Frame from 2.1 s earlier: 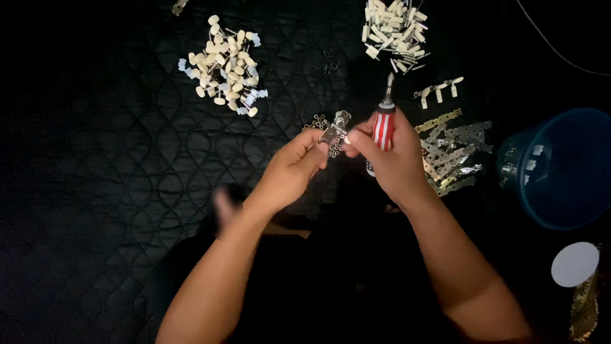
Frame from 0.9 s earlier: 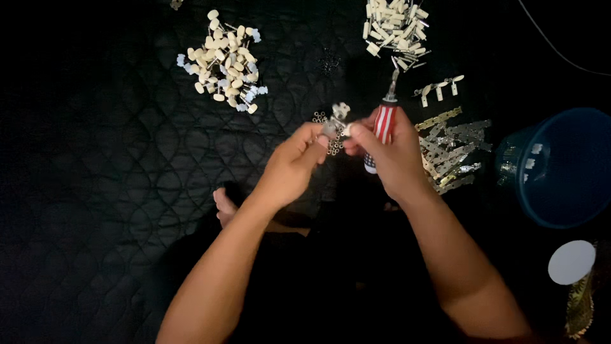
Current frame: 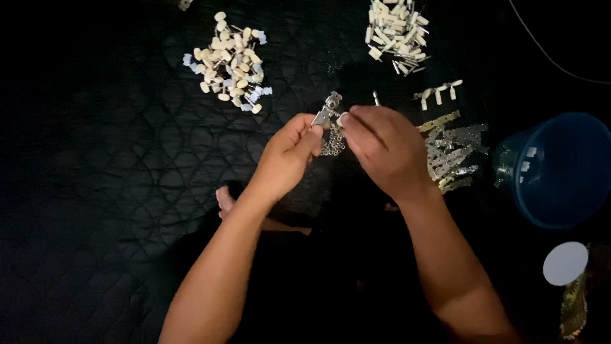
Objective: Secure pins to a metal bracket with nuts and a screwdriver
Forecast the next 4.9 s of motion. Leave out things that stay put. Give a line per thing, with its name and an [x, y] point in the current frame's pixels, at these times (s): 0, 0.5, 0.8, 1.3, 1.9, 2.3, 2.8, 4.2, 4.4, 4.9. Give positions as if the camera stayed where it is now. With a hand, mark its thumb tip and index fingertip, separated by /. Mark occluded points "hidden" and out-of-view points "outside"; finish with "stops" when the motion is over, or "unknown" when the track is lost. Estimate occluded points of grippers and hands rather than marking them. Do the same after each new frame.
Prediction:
metal tuner bracket with mounted peg: [325, 114] [333, 118] [332, 116] [334, 120] [329, 120] [327, 118] [233, 75] [178, 171] [183, 186] [249, 127]
left hand: [315, 127]/[326, 128] [324, 135]/[337, 135] [320, 134]/[335, 133] [322, 134]/[335, 134] [320, 134]/[332, 139] [318, 131]/[328, 134] [232, 87]/[250, 86] [171, 180]/[191, 174] [178, 196]/[199, 188] [237, 134]/[255, 132]
right hand: [347, 127]/[349, 110] [351, 127]/[351, 121] [343, 131]/[351, 117] [350, 124]/[347, 128] [342, 132]/[347, 118] [342, 127]/[340, 121] [371, 142]/[370, 120] [333, 212]/[353, 211] [335, 218]/[353, 214] [323, 227]/[336, 226]

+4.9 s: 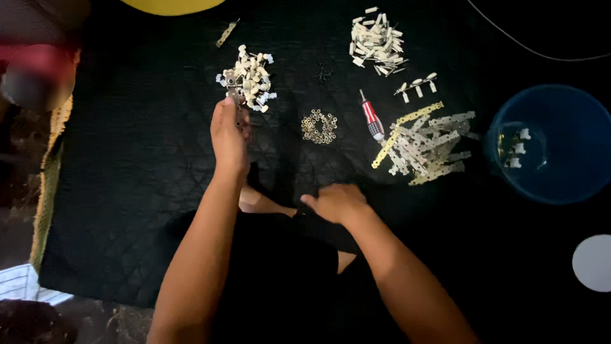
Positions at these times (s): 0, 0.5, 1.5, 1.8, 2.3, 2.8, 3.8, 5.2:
metal tuner bracket with mounted peg: [236, 97] [200, 81] [188, 76] [195, 78] [203, 75] [218, 78] [210, 75] [281, 83]
tuning peg with cream oval knob: hidden hidden [305, 102] [290, 88] [290, 88] [290, 88] [290, 88] [322, 113]
white cylindrical roller pin: hidden hidden hidden hidden hidden [352, 72] [347, 101] [347, 100]
left hand: [226, 100]/[242, 103] [194, 89]/[213, 85] [183, 84]/[202, 79] [189, 84]/[207, 81] [198, 82]/[214, 78] [215, 86]/[225, 77] [212, 90]/[220, 78] [277, 97]/[281, 91]
right hand: [308, 197]/[327, 205] [298, 173]/[303, 174] [321, 110]/[322, 106] [342, 80]/[342, 71] [366, 78]/[370, 76] [354, 80]/[354, 72] [355, 104]/[357, 98] [323, 121]/[329, 108]

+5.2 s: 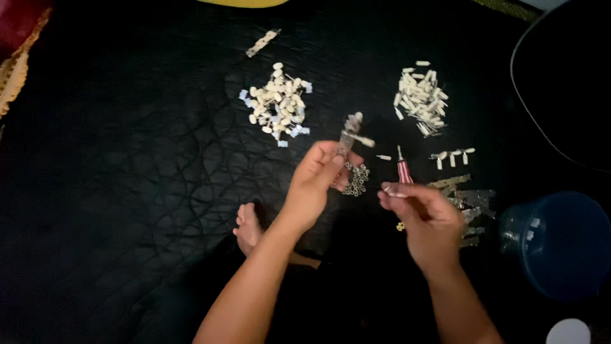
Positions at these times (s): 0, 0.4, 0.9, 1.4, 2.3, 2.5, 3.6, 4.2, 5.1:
metal tuner bracket with mounted peg: [347, 141] [386, 183] [384, 186] [389, 186] [386, 187] [376, 171] [379, 170] [379, 172] [362, 178]
tuning peg with cream oval knob: [391, 192] [386, 189] [381, 191] [381, 197] [374, 198] [373, 186] [381, 185] [375, 185] [362, 197]
left hand: [339, 157]/[343, 150] [371, 182]/[376, 174] [370, 185]/[379, 179] [372, 184]/[387, 182] [374, 189]/[390, 185] [361, 181]/[376, 174] [361, 180]/[370, 176] [360, 181]/[374, 181] [350, 178]/[351, 197]
right hand: [387, 197]/[395, 183] [383, 196]/[395, 188] [378, 195]/[389, 193] [383, 197]/[388, 193] [375, 199]/[377, 194] [370, 190]/[377, 185] [378, 190]/[385, 180] [378, 195]/[374, 184] [359, 209]/[370, 195]

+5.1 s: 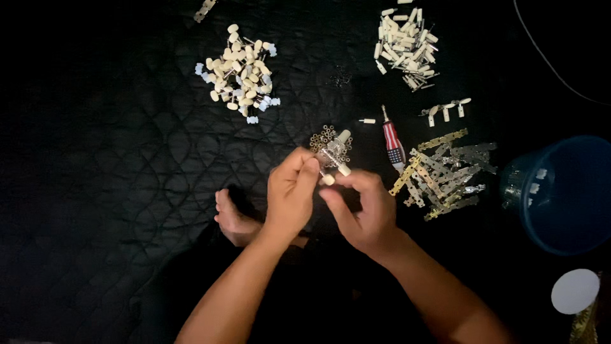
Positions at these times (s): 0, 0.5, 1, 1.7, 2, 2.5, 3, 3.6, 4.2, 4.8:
metal tuner bracket with mounted peg: [328, 155] [335, 156] [343, 176] [356, 190] [355, 190] [339, 159] [335, 158] [343, 146] [353, 153] [355, 169]
tuning peg with cream oval knob: [327, 178] [343, 172] [344, 183] [356, 182] [353, 182] [352, 173] [347, 171] [355, 161] [358, 171] [352, 180]
left hand: [314, 157]/[319, 177] [323, 166]/[327, 163] [330, 174]/[328, 183] [346, 200]/[336, 179] [343, 195]/[334, 179] [322, 159]/[335, 184] [326, 172]/[324, 201] [329, 169]/[344, 173] [336, 170]/[338, 177] [335, 180]/[334, 186]
right hand: [325, 191]/[337, 174] [345, 180]/[337, 169] [347, 187]/[342, 181] [359, 192]/[353, 175] [352, 192]/[350, 175] [349, 178]/[351, 168] [346, 175]/[342, 168] [355, 162]/[351, 157] [359, 166]/[356, 164] [352, 175]/[355, 179]

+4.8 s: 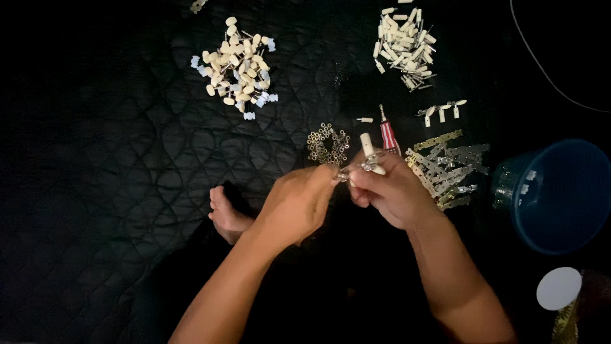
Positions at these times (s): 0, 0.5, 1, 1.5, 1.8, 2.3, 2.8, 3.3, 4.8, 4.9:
metal tuner bracket with mounted peg: [355, 169] [349, 158] [267, 105] [55, 100] [57, 100] [221, 85] [365, 172] [366, 180] [358, 172] [357, 173]
tuning peg with cream oval knob: [350, 180] [342, 174] [342, 155] [259, 102] [281, 103] stops
tuning peg with cream oval knob: hidden hidden hidden hidden hidden [332, 139] [366, 181] [358, 185] [351, 181] [349, 181]
left hand: [335, 179]/[333, 185] [333, 173]/[332, 180] [263, 128]/[278, 135] [80, 121]/[103, 114] [83, 121]/[107, 114] [221, 116]/[244, 118] [344, 176]/[352, 179] [348, 181]/[353, 187] [342, 180]/[345, 190] [338, 179]/[341, 190]
right hand: [351, 174]/[354, 179] [346, 172]/[349, 166] [332, 161]/[340, 154] [248, 107]/[249, 101] [217, 104]/[222, 103] [327, 143]/[325, 129] [366, 185]/[367, 173] [362, 187]/[365, 186] [352, 186]/[352, 184] [350, 187]/[349, 186]

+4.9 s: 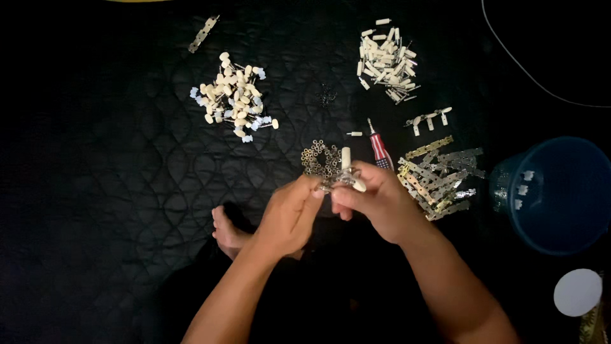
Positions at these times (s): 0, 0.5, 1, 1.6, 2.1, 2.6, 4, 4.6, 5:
metal tuner bracket with mounted peg: [337, 182] [331, 218] [332, 216] [302, 145] [266, 128] [271, 121] [250, 108] [325, 150] [342, 168]
tuning peg with cream oval knob: [331, 190] [327, 209] [332, 207] [283, 166] hidden hidden hidden hidden hidden
tuning peg with pale blue knob: hidden hidden hidden hidden hidden [262, 127] hidden [263, 140] [263, 140]
tuning peg with cream oval knob: hidden hidden hidden hidden hidden hidden hidden [361, 168] [345, 178]
left hand: [317, 188]/[322, 199] [325, 216]/[316, 210] [326, 220]/[314, 207] [301, 163]/[302, 163] [262, 145]/[275, 152] [265, 150]/[274, 135] [252, 132]/[267, 131] [310, 164]/[322, 170] [324, 177]/[337, 181]
right hand: [332, 195]/[333, 195] [328, 215]/[327, 206] [333, 214]/[331, 203] [287, 167]/[291, 156] [232, 132]/[242, 127] [270, 125]/[273, 113] [297, 132]/[292, 118] [355, 179]/[356, 163] [348, 186]/[350, 172]

